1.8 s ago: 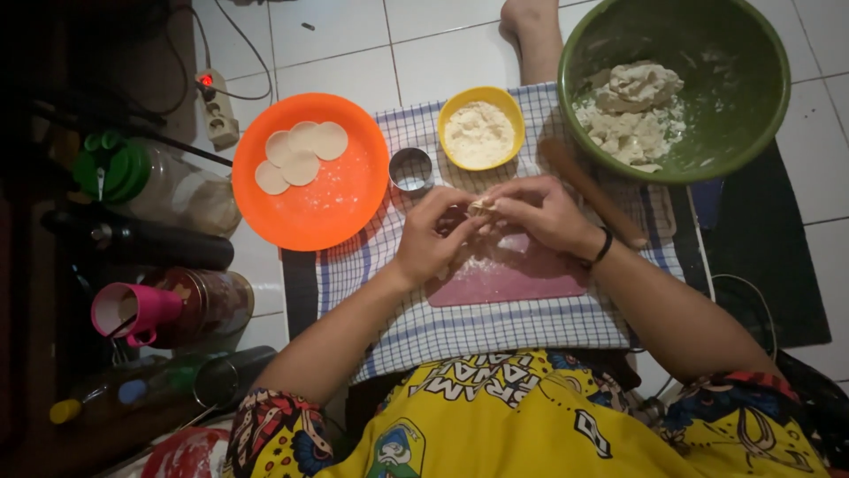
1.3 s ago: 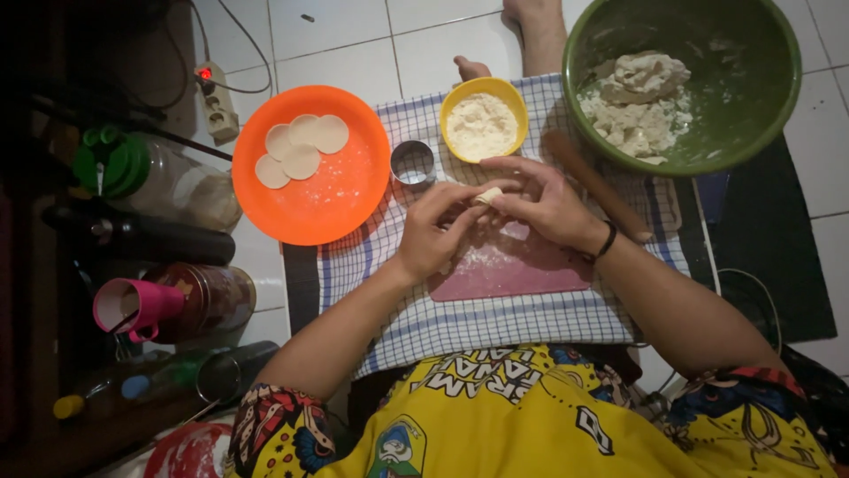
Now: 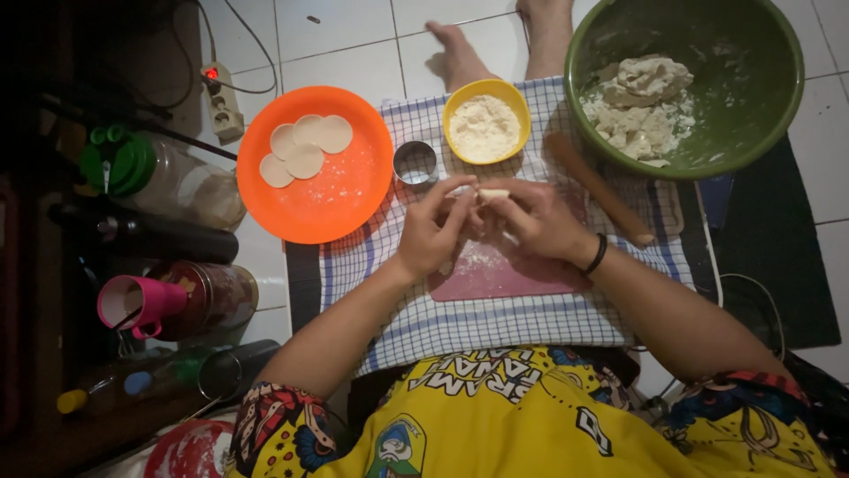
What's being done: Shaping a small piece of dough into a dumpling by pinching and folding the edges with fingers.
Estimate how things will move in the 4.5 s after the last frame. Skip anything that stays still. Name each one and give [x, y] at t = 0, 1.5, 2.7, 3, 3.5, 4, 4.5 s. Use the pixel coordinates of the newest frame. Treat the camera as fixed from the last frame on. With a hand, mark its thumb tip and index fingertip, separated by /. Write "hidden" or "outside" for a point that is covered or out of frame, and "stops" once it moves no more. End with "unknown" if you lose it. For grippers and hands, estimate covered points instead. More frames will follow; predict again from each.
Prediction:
small piece of dough: [492, 194] [503, 189] [489, 206] [492, 205] [496, 216] [503, 204] [494, 200]
right hand: [490, 200]/[475, 193] [494, 198]/[483, 191] [485, 215]/[478, 203] [487, 220]/[480, 204] [491, 229]/[489, 216] [493, 219]/[490, 203] [487, 223]/[484, 192]

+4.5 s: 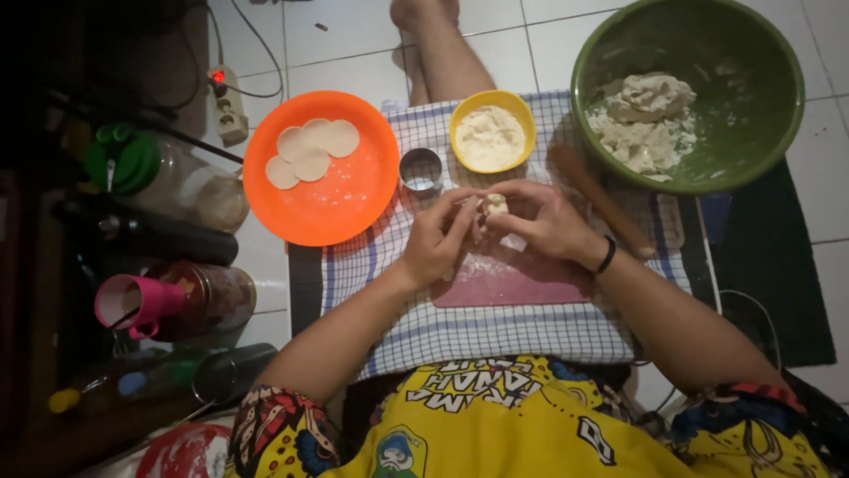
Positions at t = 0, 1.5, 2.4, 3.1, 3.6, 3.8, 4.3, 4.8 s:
left hand: [472, 207]/[486, 194] [470, 207]/[485, 192] [465, 206]/[482, 202] [468, 206]/[485, 204] [464, 200]/[481, 200] [461, 200]/[478, 200] stops

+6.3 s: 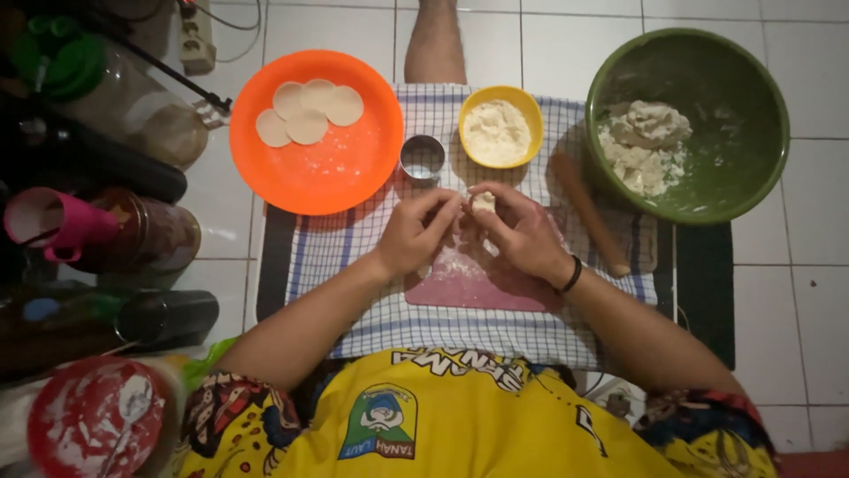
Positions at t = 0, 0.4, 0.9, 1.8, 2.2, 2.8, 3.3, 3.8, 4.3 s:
small piece of dough: [483, 203] [480, 213] [471, 215] [482, 209] [479, 214] [477, 213] [485, 211] [488, 207] [479, 222]
right hand: [472, 219]/[466, 193] [473, 212]/[461, 210] [478, 213]/[461, 213] [476, 221]/[468, 198] [475, 225]/[463, 212] [485, 214]/[465, 214] [477, 218]/[468, 200] [481, 215]/[474, 194] [472, 224]/[460, 227]

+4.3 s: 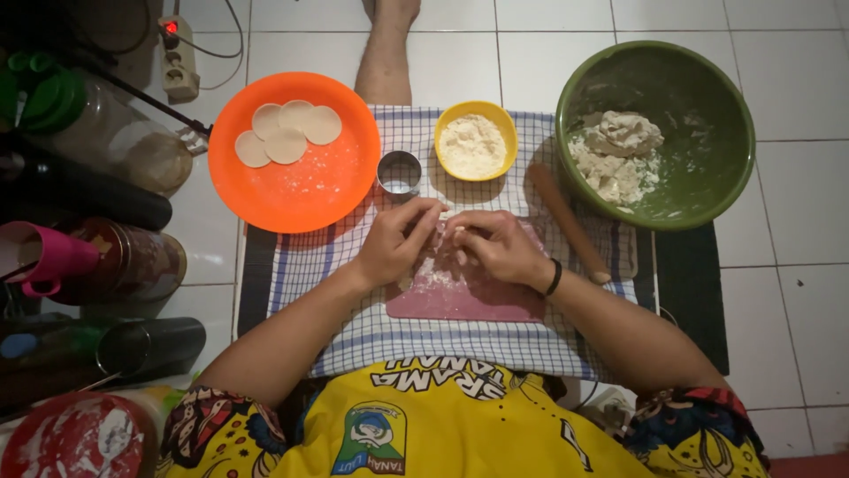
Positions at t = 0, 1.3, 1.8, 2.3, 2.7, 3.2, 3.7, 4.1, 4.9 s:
small piece of dough: [459, 231] [463, 215] [451, 222] [444, 219] [451, 224] [448, 224] [446, 226] [451, 222] [451, 209]
left hand: [436, 213]/[447, 213] [433, 212]/[444, 211] [434, 212]/[444, 210] [433, 214]/[444, 211] [432, 212]/[444, 213] [434, 213]/[445, 213] [450, 222]/[450, 204] [447, 220]/[451, 206] [428, 197]/[446, 194]
right hand: [453, 233]/[441, 237] [442, 247]/[439, 213] [453, 229]/[439, 224] [457, 223]/[439, 229] [445, 235]/[432, 219] [446, 230]/[433, 215] [451, 227]/[432, 204] [450, 232]/[437, 211] [434, 233]/[426, 195]

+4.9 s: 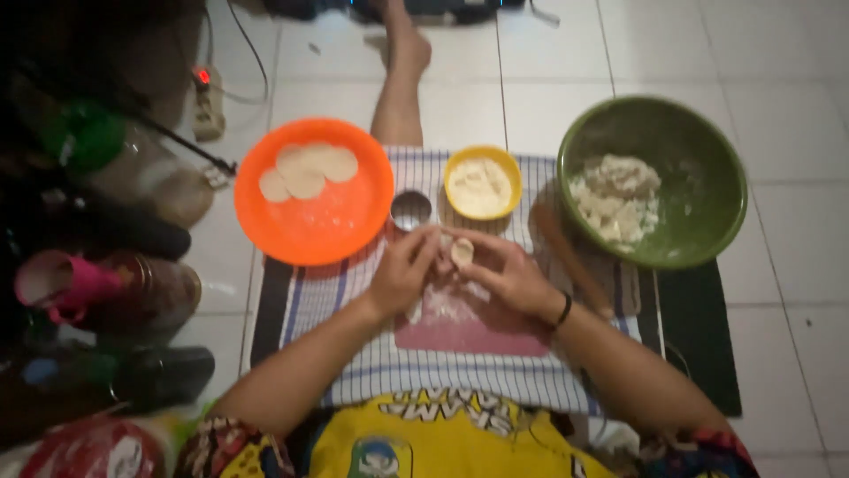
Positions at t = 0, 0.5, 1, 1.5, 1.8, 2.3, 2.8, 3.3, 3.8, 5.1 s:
small piece of dough: [462, 252] [468, 264] [463, 258] [460, 262] [466, 267] [463, 265] [463, 268] [463, 269] [460, 273] [462, 280]
left hand: [440, 242]/[457, 239] [438, 246]/[455, 243] [438, 247]/[455, 244] [442, 249]/[457, 246] [440, 250]/[456, 249] [444, 253]/[454, 254] [445, 253]/[455, 258] [446, 253]/[456, 257] [442, 252]/[456, 249] [457, 271]/[447, 288]
right hand: [445, 275]/[438, 239] [464, 262]/[450, 260] [462, 270]/[449, 240] [460, 270]/[445, 253] [454, 284]/[448, 266] [461, 278]/[449, 270] [460, 279]/[447, 265] [456, 283]/[446, 269] [459, 288]/[454, 265] [462, 289]/[458, 260]

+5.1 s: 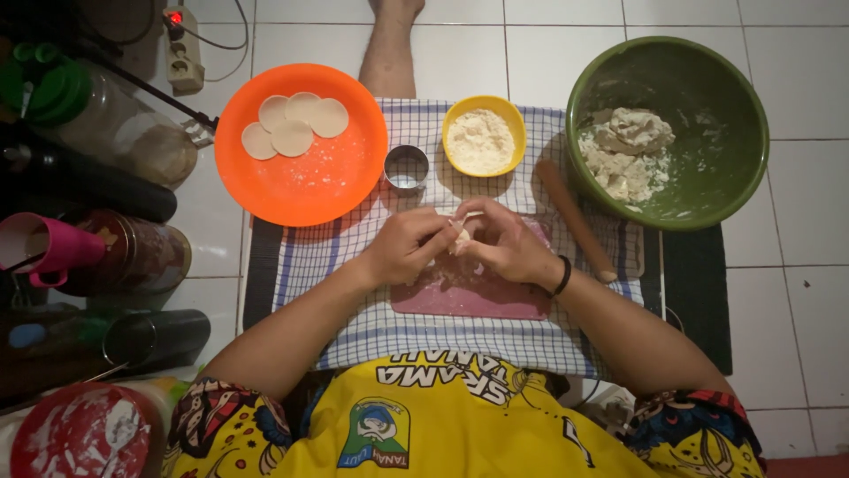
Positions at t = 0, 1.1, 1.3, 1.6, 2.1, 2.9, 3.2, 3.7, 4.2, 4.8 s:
small piece of dough: [460, 240] [455, 234] [454, 234] [456, 235] [463, 216] [467, 214] [464, 216] [466, 218] [462, 227] [461, 231]
left hand: [456, 231]/[444, 248] [456, 232]/[455, 242] [455, 229]/[453, 242] [457, 232]/[452, 241] [444, 221]/[451, 238] [438, 213]/[451, 230] [438, 213]/[451, 232] [438, 213]/[451, 230] [447, 218]/[449, 235] [446, 222]/[444, 245]
right hand: [459, 249]/[455, 218] [447, 258]/[455, 225] [444, 255]/[454, 226] [444, 255]/[457, 232] [458, 231]/[462, 213] [466, 222]/[455, 214] [465, 220]/[453, 214] [468, 224]/[463, 208] [456, 237]/[456, 209] [459, 240]/[461, 221]

